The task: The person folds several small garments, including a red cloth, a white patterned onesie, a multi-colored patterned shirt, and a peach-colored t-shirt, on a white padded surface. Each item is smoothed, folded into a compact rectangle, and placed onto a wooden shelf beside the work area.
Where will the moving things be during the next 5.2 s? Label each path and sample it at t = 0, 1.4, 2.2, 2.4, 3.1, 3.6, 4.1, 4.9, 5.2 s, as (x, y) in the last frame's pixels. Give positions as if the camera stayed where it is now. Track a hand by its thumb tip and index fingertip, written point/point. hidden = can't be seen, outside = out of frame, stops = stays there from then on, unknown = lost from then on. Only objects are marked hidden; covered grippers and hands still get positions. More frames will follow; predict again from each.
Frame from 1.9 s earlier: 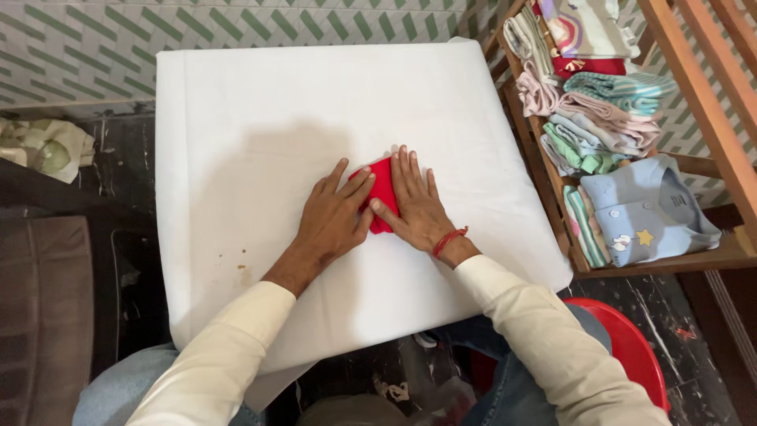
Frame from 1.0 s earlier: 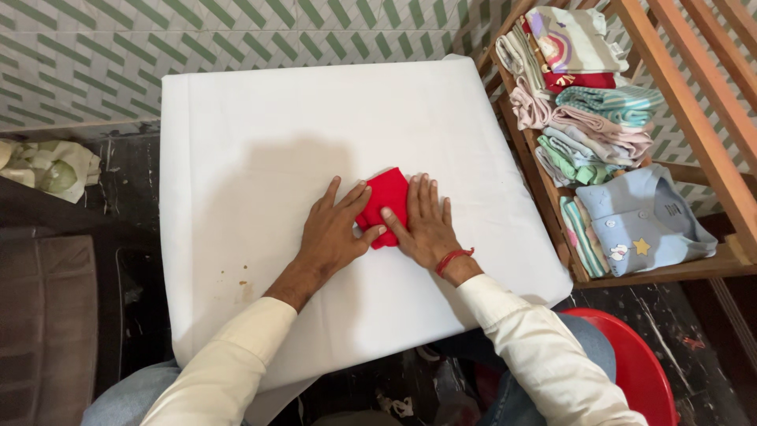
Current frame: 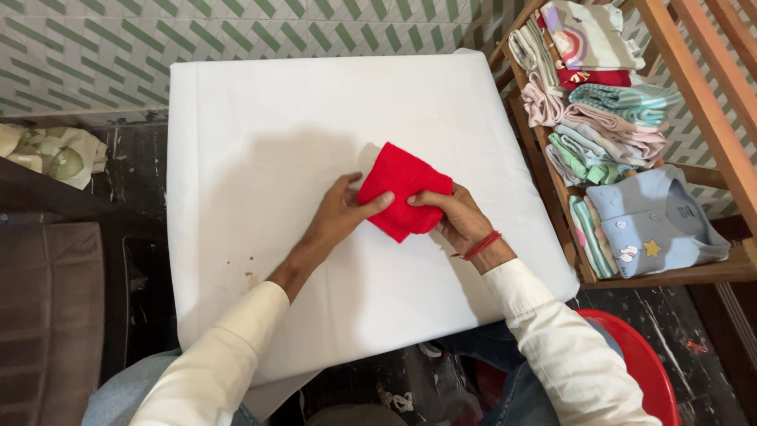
red cloth: (405, 192) (385, 211) (420, 205) (429, 187) (615, 29) (596, 7) (592, 13) (647, 7) (647, 7)
left hand: (391, 196)/(361, 175) (389, 227)/(382, 187) (396, 228)/(380, 181) (403, 221)/(375, 171) (410, 242)/(406, 208) (407, 241)/(407, 213) (408, 241)/(408, 217) (407, 238)/(411, 221) (416, 258)/(414, 244)
right hand: (414, 197)/(412, 186) (391, 215)/(399, 177) (399, 218)/(404, 197) (416, 192)/(418, 182) (628, 29)/(612, 24) (617, 2)/(609, 1) (608, 4)/(608, 17) (567, 227)/(568, 218) (634, 350)/(635, 343)

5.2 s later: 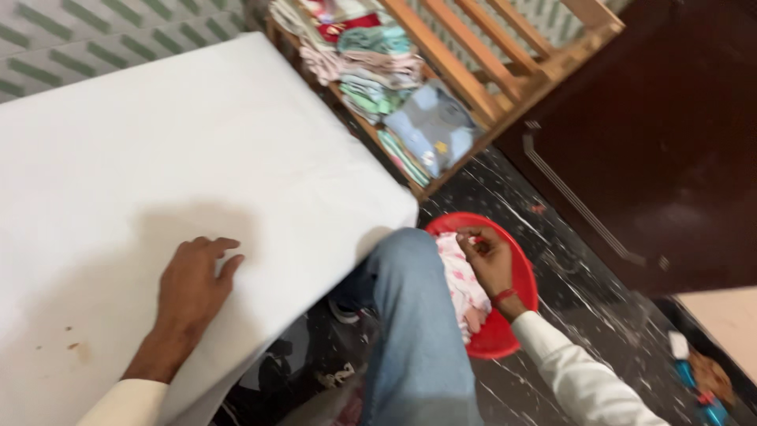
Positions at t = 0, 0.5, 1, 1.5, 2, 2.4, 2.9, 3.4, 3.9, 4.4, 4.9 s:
white baby shirt with pink print: (459, 275) (459, 275) (462, 268) (538, 239) (210, 250) (130, 263) (121, 283) (142, 255) (173, 280) (155, 208) (194, 175)
left hand: (238, 259)/(235, 247) (245, 276)/(239, 264) (242, 275)/(236, 263) (244, 271)/(241, 257) (244, 276)/(210, 226) (180, 250)/(162, 223) (224, 289)/(155, 215) (157, 280)/(143, 245) (83, 215)/(83, 204) (19, 98)/(29, 112) (89, 98)/(75, 81)
right hand: (461, 240)/(461, 235) (430, 305)/(438, 303) (459, 287)/(460, 287) (570, 174)/(559, 170) (303, 117)/(274, 104) (242, 133)/(229, 97) (257, 143)/(248, 111) (266, 117)/(268, 102) (280, 138)/(270, 114) (306, 100)/(306, 97) (314, 97)/(318, 111)

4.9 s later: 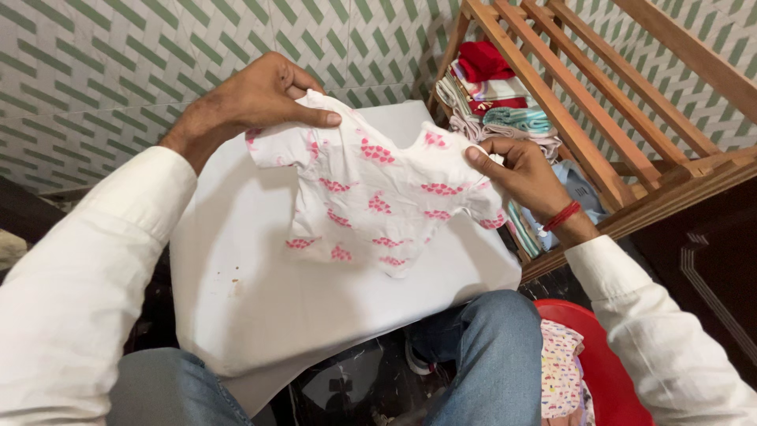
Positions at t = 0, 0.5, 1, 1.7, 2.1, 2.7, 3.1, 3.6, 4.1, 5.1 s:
white baby shirt with pink print: (378, 189) (414, 169) (408, 174) (356, 243) (346, 239) (341, 239) (344, 238) (343, 240) (346, 241) (348, 251)
left hand: (334, 127)/(328, 115) (357, 107)/(359, 83) (360, 138)/(372, 123) (270, 201)/(291, 201) (310, 229)/(309, 213) (266, 245)/(278, 239) (266, 243)/(278, 234) (279, 246)/(281, 225) (281, 244)/(278, 225) (327, 235)/(313, 198)
right hand: (472, 157)/(470, 169) (501, 136)/(490, 136) (416, 222)/(427, 200) (293, 339)/(288, 318) (334, 265)/(332, 259) (340, 263)/(334, 238) (314, 279)/(314, 268) (301, 327)/(300, 311) (305, 319)/(303, 317) (335, 237)/(346, 198)

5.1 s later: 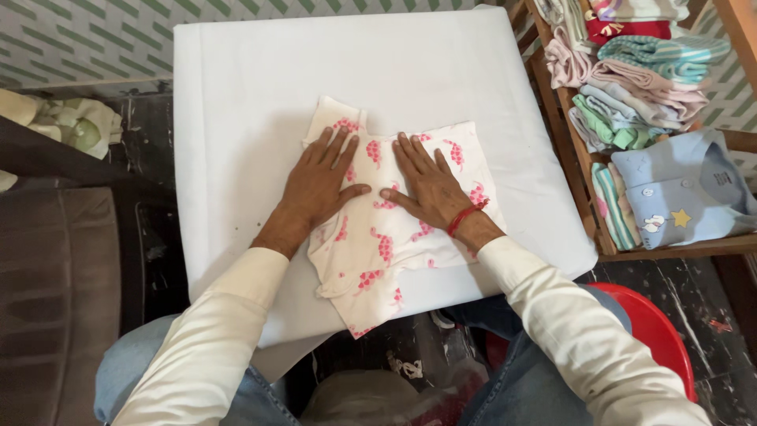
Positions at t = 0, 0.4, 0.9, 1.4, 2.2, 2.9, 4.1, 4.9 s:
left hand: (369, 187)/(353, 137) (373, 192)/(336, 136) (372, 188)/(335, 135) (376, 190)/(357, 145) (384, 208)/(363, 164) (399, 242)/(378, 195) (415, 289)/(390, 238) (367, 289)/(367, 279)
right hand: (380, 194)/(396, 141) (385, 187)/(402, 134) (429, 150)/(463, 114) (388, 174)/(404, 130) (416, 188)/(438, 147) (413, 233)/(428, 187) (494, 216)/(533, 185) (518, 247)/(517, 237)

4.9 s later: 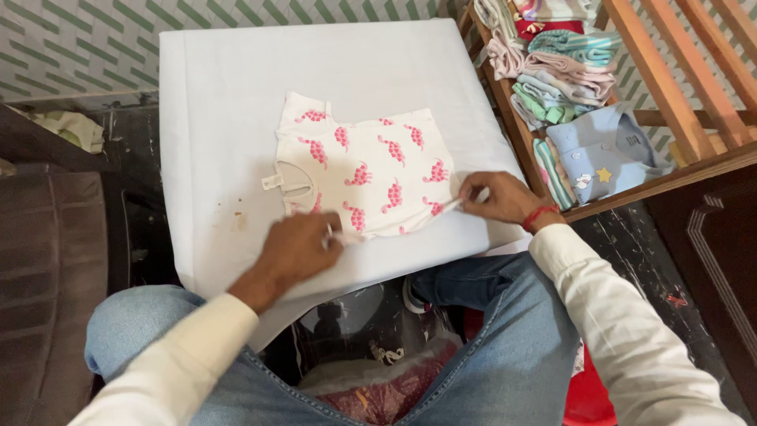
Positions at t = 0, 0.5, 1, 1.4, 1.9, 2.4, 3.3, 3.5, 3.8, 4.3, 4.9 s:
white baby shirt with pink print: (363, 178) (365, 170) (367, 162) (364, 162) (363, 169) (363, 171) (360, 178) (362, 178) (362, 176) (365, 178) (357, 179)
left hand: (332, 246)/(332, 240) (312, 183)/(316, 169) (376, 233)/(356, 186) (372, 232)/(352, 187) (318, 153)/(331, 113) (303, 120)/(307, 101) (328, 162)/(314, 143) (346, 179)/(332, 138) (342, 185)/(332, 146) (349, 178)/(337, 140) (425, 144)/(447, 124)
right hand: (463, 209)/(463, 201) (452, 177)/(456, 171) (372, 228)/(374, 184) (418, 187)/(445, 157) (431, 135)/(432, 106) (417, 116)/(415, 113) (412, 134)/(403, 118) (348, 168)/(351, 131) (372, 159)/(382, 129) (435, 138)/(460, 121) (437, 190)/(459, 189)

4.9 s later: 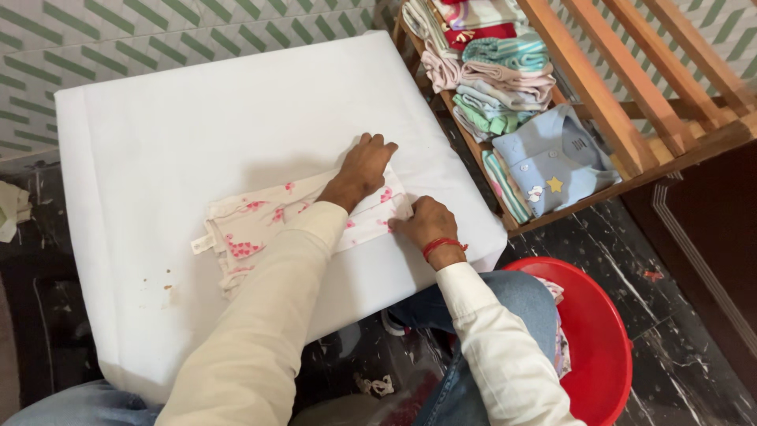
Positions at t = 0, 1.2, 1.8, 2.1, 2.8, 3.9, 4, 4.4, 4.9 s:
white baby shirt with pink print: (305, 222) (256, 240) (259, 244) (256, 243) (258, 244) (255, 243) (255, 243) (251, 240) (259, 244)
left hand: (374, 173)/(394, 149) (199, 225)/(218, 218) (261, 246)/(240, 210) (253, 251)/(231, 214) (239, 246)/(224, 207) (242, 251)/(223, 213) (243, 251)/(224, 213) (246, 256)/(228, 217) (236, 241)/(222, 212)
right hand: (390, 223)/(415, 217) (241, 297)/(234, 285) (268, 243)/(257, 206) (260, 246)/(260, 202) (228, 244)/(234, 201) (257, 237)/(273, 197) (262, 235)/(280, 195) (240, 285)/(253, 234) (290, 248)/(319, 213)

